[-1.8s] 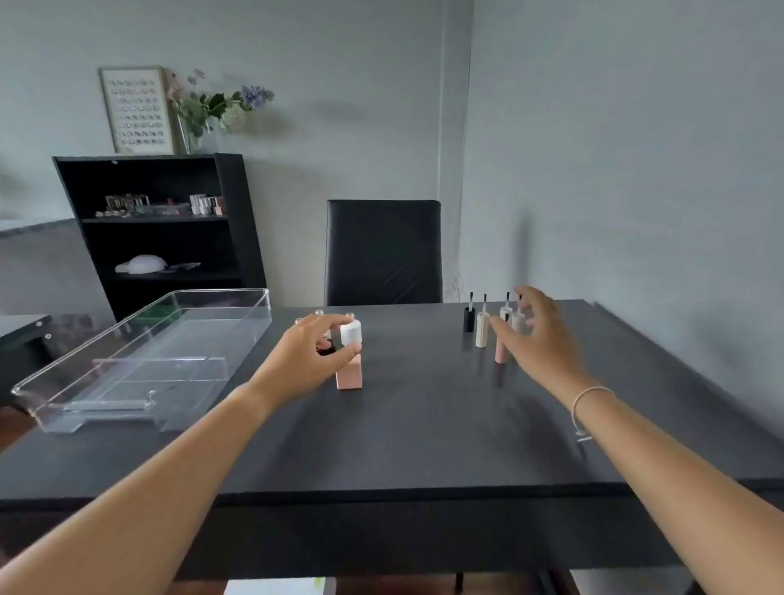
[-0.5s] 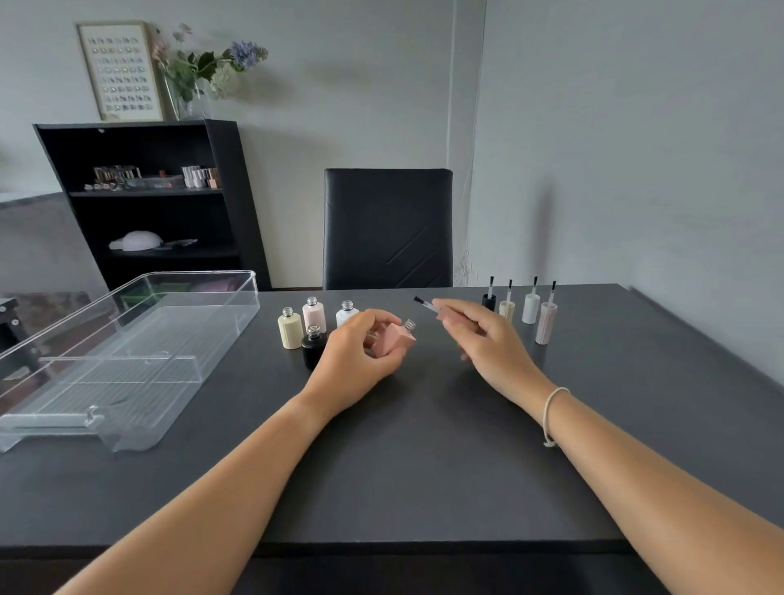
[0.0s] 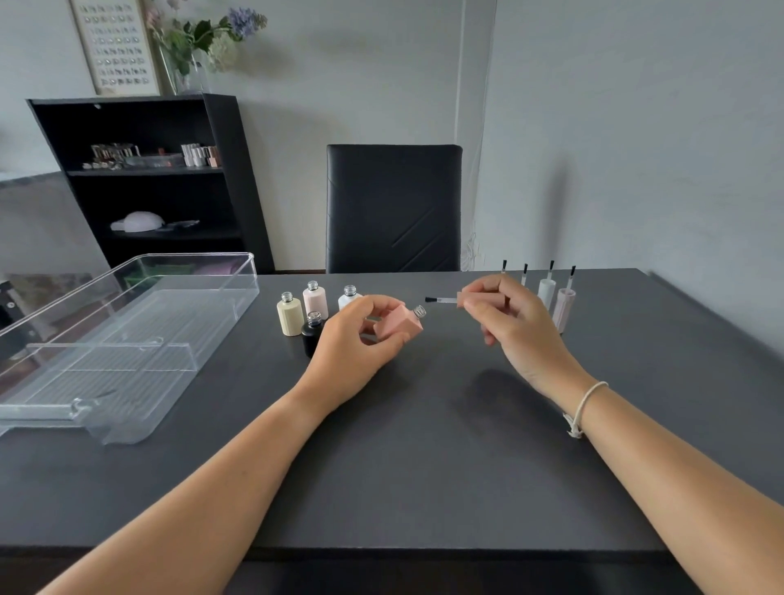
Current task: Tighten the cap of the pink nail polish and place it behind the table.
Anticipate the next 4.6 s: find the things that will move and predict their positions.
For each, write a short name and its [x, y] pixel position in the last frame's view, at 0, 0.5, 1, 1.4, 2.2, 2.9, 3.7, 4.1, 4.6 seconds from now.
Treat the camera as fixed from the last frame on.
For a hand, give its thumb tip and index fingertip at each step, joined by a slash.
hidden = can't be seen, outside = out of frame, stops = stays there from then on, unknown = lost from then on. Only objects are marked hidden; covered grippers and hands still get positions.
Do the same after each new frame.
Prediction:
square pink nail polish bottle: [399, 325] [400, 325] [404, 331] [409, 333] [409, 335] [411, 341] stops
pink brush cap: [479, 299] [479, 307] [469, 314] [453, 322] [451, 316] [451, 327] [452, 329] [448, 332] [447, 332]
left hand: [406, 333]/[405, 307] [408, 333]/[408, 308] [412, 341]/[417, 310] [414, 343]/[421, 311] [412, 336]/[418, 314] [414, 340]/[422, 321] stops
right hand: [466, 298]/[461, 300] [464, 307]/[460, 309] [458, 313]/[452, 313] [446, 325]/[446, 317] [448, 320]/[442, 310] [448, 312]/[446, 330] [449, 324]/[455, 326] [451, 312]/[459, 335] [449, 315]/[459, 340]

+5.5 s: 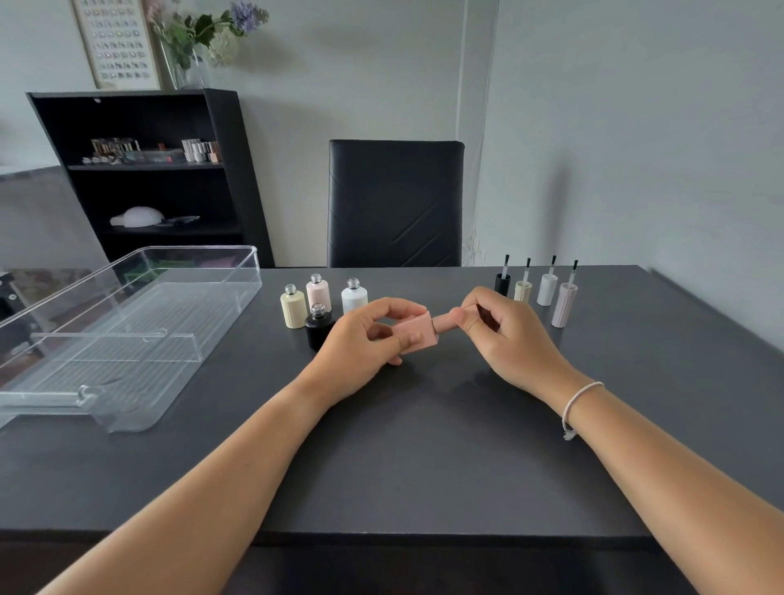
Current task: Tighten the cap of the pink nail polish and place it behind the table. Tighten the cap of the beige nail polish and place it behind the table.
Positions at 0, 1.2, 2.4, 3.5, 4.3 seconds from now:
square pink nail polish bottle: [416, 332] [419, 282] stops
pink brush cap: [452, 320] [420, 252] stops
beige nail polish bottle: [293, 309] [293, 309] [293, 309] [296, 307] [347, 281]
beige brush cap: [522, 292] [522, 292] [517, 302] [472, 316] [463, 316]
left hand: [415, 334]/[427, 312] [428, 351]/[424, 335] [327, 273]/[342, 267] [293, 303]/[284, 285] [354, 281]/[353, 257]
right hand: [453, 309]/[467, 329] [414, 242]/[425, 245] [514, 291]/[519, 293] [469, 307]/[476, 313] [459, 307]/[461, 305]

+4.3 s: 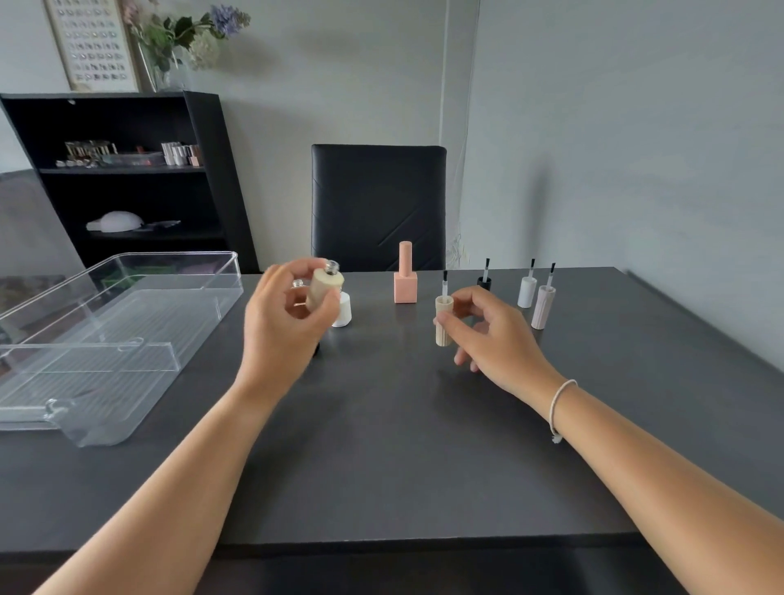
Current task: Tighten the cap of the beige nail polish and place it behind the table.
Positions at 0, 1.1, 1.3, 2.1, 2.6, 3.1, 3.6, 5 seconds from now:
beige nail polish bottle: [325, 287] [378, 322] [384, 327] [395, 339] [394, 339] [394, 337] stops
beige brush cap: [443, 320] [469, 306] [464, 310] [449, 328] [447, 330] [448, 329] [446, 326] [441, 323]
left hand: [333, 288]/[332, 263] [393, 331]/[392, 302] [398, 338]/[399, 309] [409, 351]/[414, 321] [407, 349]/[412, 322] [408, 350]/[413, 323] [407, 349]/[412, 321] [404, 344]/[409, 317]
right hand: [439, 312]/[441, 310] [455, 305]/[451, 307] [447, 310]/[445, 313] [433, 322]/[436, 325] [435, 315]/[448, 342] [436, 329]/[447, 336] [433, 329]/[443, 326] [441, 316]/[452, 328]

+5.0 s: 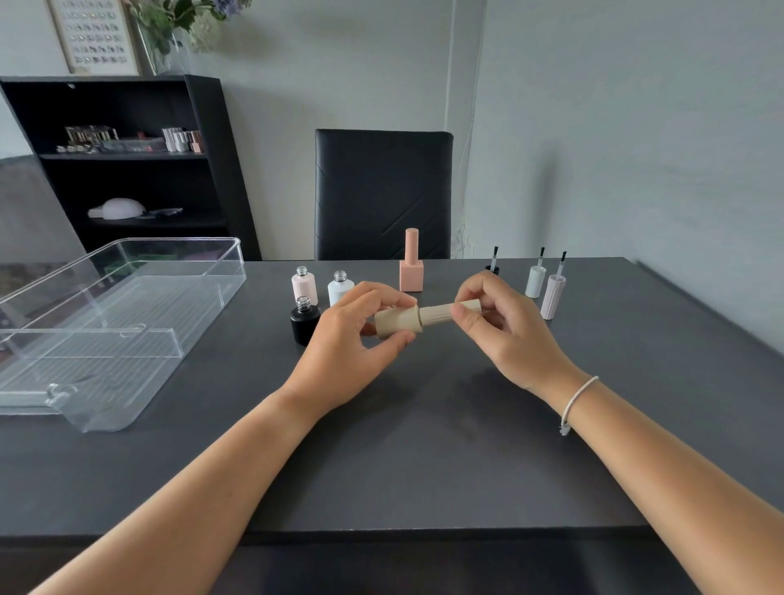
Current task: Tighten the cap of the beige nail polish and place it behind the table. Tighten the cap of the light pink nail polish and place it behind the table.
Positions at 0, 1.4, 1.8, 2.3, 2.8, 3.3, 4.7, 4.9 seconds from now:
beige nail polish bottle: [398, 321] [409, 276] [371, 264] [375, 274] [382, 268] stops
beige brush cap: [450, 312] [423, 238] [379, 230] [381, 242] stops
light pink brush cap: [552, 297] [552, 297] [552, 297] [552, 297] [552, 297] [552, 297] [425, 300] [424, 299]
left hand: [411, 333]/[417, 305] [415, 352]/[411, 336] [415, 352]/[412, 334] [415, 351]/[412, 333] [413, 351]/[411, 334] [410, 353]/[410, 337] [304, 270]/[299, 256] [307, 278]/[304, 260]
right hand: [449, 305]/[460, 316] [417, 214]/[421, 226] [373, 215]/[376, 216] [377, 226]/[376, 224] [410, 232]/[407, 212] [539, 275]/[568, 267] [413, 297]/[422, 296] [412, 296]/[422, 295]

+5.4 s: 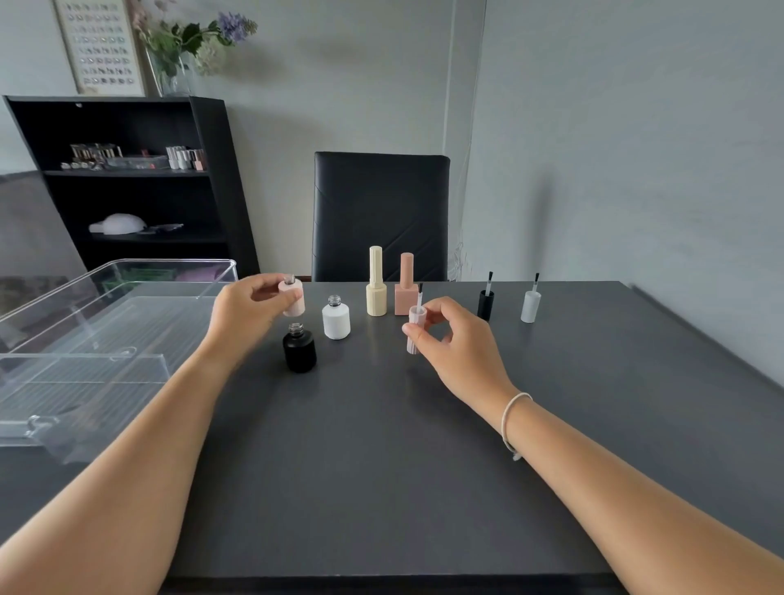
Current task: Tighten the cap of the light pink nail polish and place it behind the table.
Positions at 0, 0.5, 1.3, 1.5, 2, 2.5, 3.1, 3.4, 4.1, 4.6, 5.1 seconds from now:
round light pink nail polish bottle: [292, 297] [344, 282] [387, 330] [390, 333] [392, 336] stops
light pink brush cap: [415, 330] [438, 304] [478, 309] [478, 309] [472, 315] [453, 326] [444, 335] stops
left hand: [295, 288]/[293, 276] [351, 274]/[352, 255] [409, 337]/[402, 313] [411, 339]/[405, 315] [413, 341]/[409, 316] [417, 350]/[413, 321] [414, 354]/[411, 326] [414, 352]/[410, 323] stops
right hand: [406, 324]/[413, 322] [433, 294]/[419, 294] [466, 303]/[461, 311] [466, 302]/[462, 311] [461, 310]/[454, 317] [445, 325]/[434, 328] [442, 306]/[443, 349] [445, 321]/[447, 335] [437, 327]/[448, 334] [431, 320]/[441, 327] [435, 312]/[451, 339]

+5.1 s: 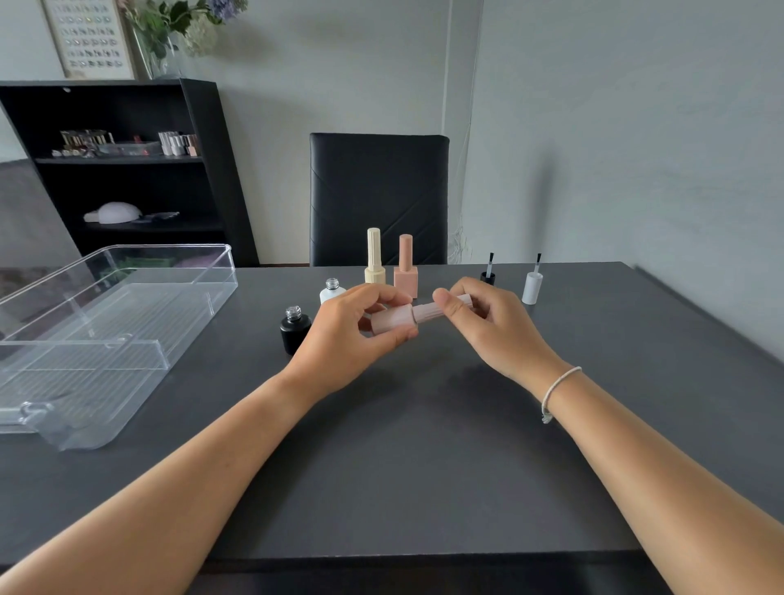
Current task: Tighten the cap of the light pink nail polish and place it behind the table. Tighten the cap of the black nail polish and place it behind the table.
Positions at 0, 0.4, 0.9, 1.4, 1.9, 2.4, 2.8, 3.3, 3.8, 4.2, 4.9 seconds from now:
round light pink nail polish bottle: [392, 320] [390, 320] [389, 321] [409, 239] [336, 251] [342, 274] [347, 277] stops
light pink brush cap: [442, 308] [440, 309] [438, 309] [457, 227] [342, 215] [340, 238] [345, 242] stops
black brush cap: [488, 278] [488, 278] [488, 278] [488, 278] [488, 278] [488, 278] [488, 278] [488, 278] [488, 278] [488, 278] [462, 291]
left hand: [415, 328]/[411, 301] [412, 329]/[408, 301] [412, 330]/[408, 303] [415, 355]/[411, 326] [417, 358]/[413, 335] [417, 358]/[415, 334] [417, 356]/[414, 334] [417, 355]/[414, 333] [411, 338]/[416, 327] [302, 267]/[297, 241] [319, 338]/[313, 316]
right hand: [434, 292]/[451, 319] [435, 298]/[450, 321] [433, 296]/[448, 321] [461, 212]/[477, 243] [334, 213]/[348, 214] [339, 234]/[337, 225] [347, 231]/[344, 228] [349, 223]/[344, 210] [481, 232]/[484, 209] [465, 276]/[499, 241] [460, 288]/[464, 275]

